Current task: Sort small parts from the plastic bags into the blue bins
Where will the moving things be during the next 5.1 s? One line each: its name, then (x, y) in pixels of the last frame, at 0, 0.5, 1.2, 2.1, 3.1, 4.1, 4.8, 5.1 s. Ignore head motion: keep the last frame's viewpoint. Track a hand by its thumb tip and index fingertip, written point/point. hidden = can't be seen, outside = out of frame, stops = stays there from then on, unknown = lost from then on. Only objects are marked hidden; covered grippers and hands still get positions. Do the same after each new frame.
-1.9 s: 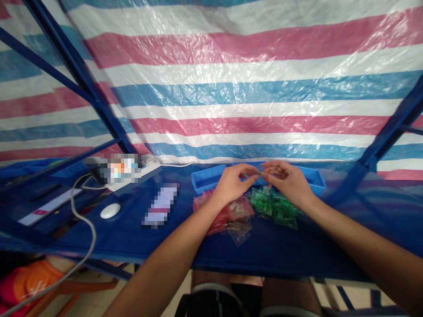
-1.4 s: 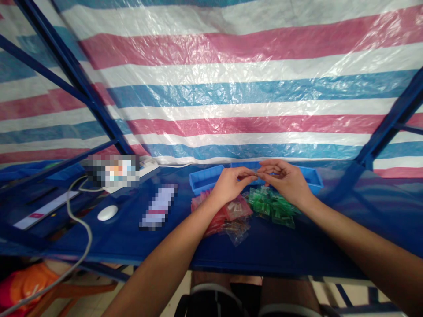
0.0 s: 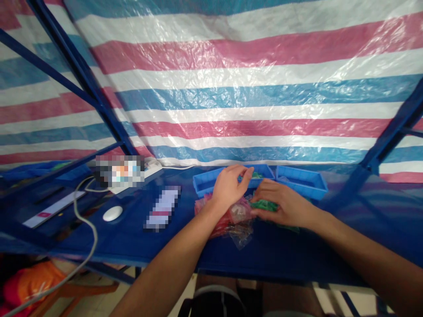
small clear plastic bag: (239, 226) (235, 226) (245, 212) (259, 182) stops
left hand: (254, 171)/(252, 178) (255, 173)/(251, 182) (256, 175)/(253, 183) (262, 178)/(261, 175) (261, 178)/(262, 178) (260, 184)/(261, 171) (258, 186)/(258, 173) (256, 187)/(259, 174)
right hand: (255, 214)/(251, 207) (246, 248)/(237, 246) (251, 205)/(251, 204) (264, 180)/(263, 176) (264, 181)/(263, 176) stops

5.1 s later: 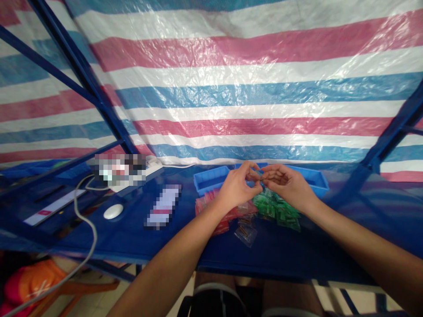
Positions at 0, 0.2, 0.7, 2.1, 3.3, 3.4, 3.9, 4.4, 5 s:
small clear plastic bag: (261, 178) (261, 178) (265, 181) (263, 177) (280, 167) (280, 172) hidden hidden hidden
small clear plastic bag: (246, 233) (246, 233) (246, 233) (246, 233) (246, 233) (246, 233) (246, 233) (246, 226) (265, 178)
left hand: (258, 186)/(261, 172) (257, 185)/(261, 171) (261, 187)/(267, 171) (262, 180)/(262, 165) (260, 178)/(259, 165) (259, 178)/(259, 165) (256, 179)/(259, 176) (259, 179)/(261, 177) (266, 180)/(264, 176)
right hand: (263, 182)/(264, 173) (262, 182)/(264, 175) (266, 185)/(264, 175) (265, 177)/(266, 172) (281, 169)/(278, 168) (280, 171)/(279, 170) (252, 242)/(247, 228) (252, 232)/(253, 237) (268, 174)/(269, 174)

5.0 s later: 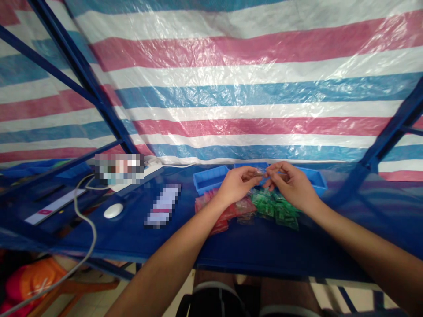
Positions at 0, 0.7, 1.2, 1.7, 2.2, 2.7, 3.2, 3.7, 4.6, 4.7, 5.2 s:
small clear plastic bag: (264, 178) (262, 180) (260, 182) (261, 178) (261, 179) (262, 180) (270, 170) hidden hidden hidden hidden
small clear plastic bag: (246, 213) (246, 213) (246, 213) (246, 213) (246, 213) (246, 213) (246, 213) (246, 213) (245, 210) (245, 209) (265, 183)
left hand: (265, 180)/(263, 176) (261, 182)/(262, 182) (259, 188)/(258, 188) (259, 183)/(260, 174) (259, 186)/(263, 172) (259, 187)/(264, 175) (257, 175)/(256, 162) (256, 173)/(257, 166) (258, 177)/(259, 175) (257, 173)/(258, 173) (265, 182)/(262, 174)
right hand: (267, 174)/(268, 174) (264, 177)/(265, 172) (261, 182)/(260, 177) (262, 180)/(262, 174) (261, 184)/(262, 174) (260, 187)/(261, 178) (274, 175)/(271, 170) (264, 188)/(261, 186) (253, 222)/(248, 226) (255, 214)/(251, 215) (265, 175)/(269, 171)

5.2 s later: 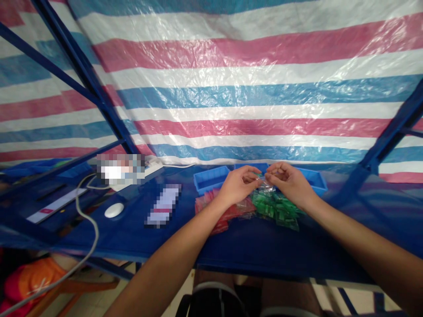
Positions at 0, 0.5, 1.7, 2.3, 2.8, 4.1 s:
small clear plastic bag: (265, 183) (262, 177) (262, 177) (260, 178) (265, 175) (276, 169)
left hand: (265, 182)/(261, 174) (263, 181)/(259, 171) (259, 184)/(263, 175) (262, 180)/(263, 181) (262, 178)/(258, 165) (255, 177)/(262, 170)
right hand: (265, 175)/(269, 172) (265, 175)/(268, 169) (261, 182)/(262, 172) (263, 179)/(263, 171) (266, 174)/(267, 171) (280, 168)/(277, 166)

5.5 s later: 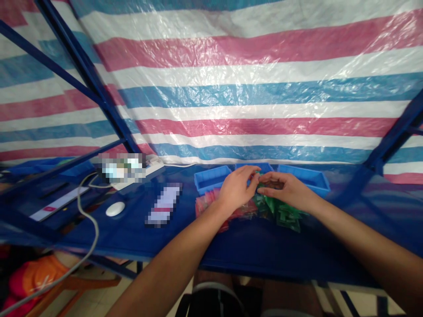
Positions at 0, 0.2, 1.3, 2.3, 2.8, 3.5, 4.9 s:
small green plastic bag: (264, 191) (264, 184) (263, 172) (267, 174) (267, 175) (263, 168) (262, 177)
left hand: (259, 176)/(263, 172) (260, 176)/(268, 173) (262, 175)/(259, 162) (262, 175)/(265, 169) (270, 186)/(272, 168) (262, 175)/(259, 158) (268, 181)/(267, 181)
right hand: (260, 193)/(256, 184) (264, 180)/(263, 174) (265, 179)/(266, 170) (272, 167)/(267, 170) (270, 174)/(268, 164) (266, 177)/(270, 182) (266, 178)/(261, 177)

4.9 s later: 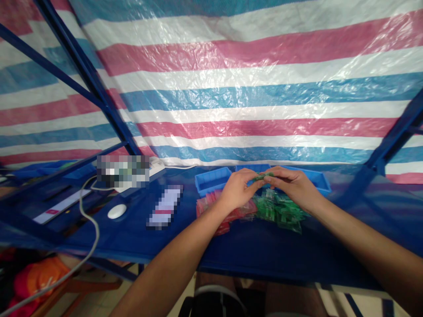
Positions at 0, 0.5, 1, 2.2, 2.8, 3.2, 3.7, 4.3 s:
small green plastic bag: (263, 178) (270, 171) (294, 153) hidden hidden hidden hidden hidden
small green plastic bag: hidden hidden hidden (266, 189) (263, 177) (263, 173) (261, 169) (272, 173)
left hand: (269, 183)/(268, 183) (266, 181)/(265, 182) (272, 192)/(271, 190) (270, 199)/(272, 184) (263, 181)/(259, 166) (261, 178)/(262, 167) (257, 174)/(260, 167) (262, 177)/(259, 171)
right hand: (267, 180)/(262, 178) (274, 170)/(272, 170) (293, 155)/(292, 148) (267, 178)/(262, 175) (266, 181)/(265, 175) (268, 177)/(271, 173) (266, 180)/(264, 172) (267, 176)/(271, 175)

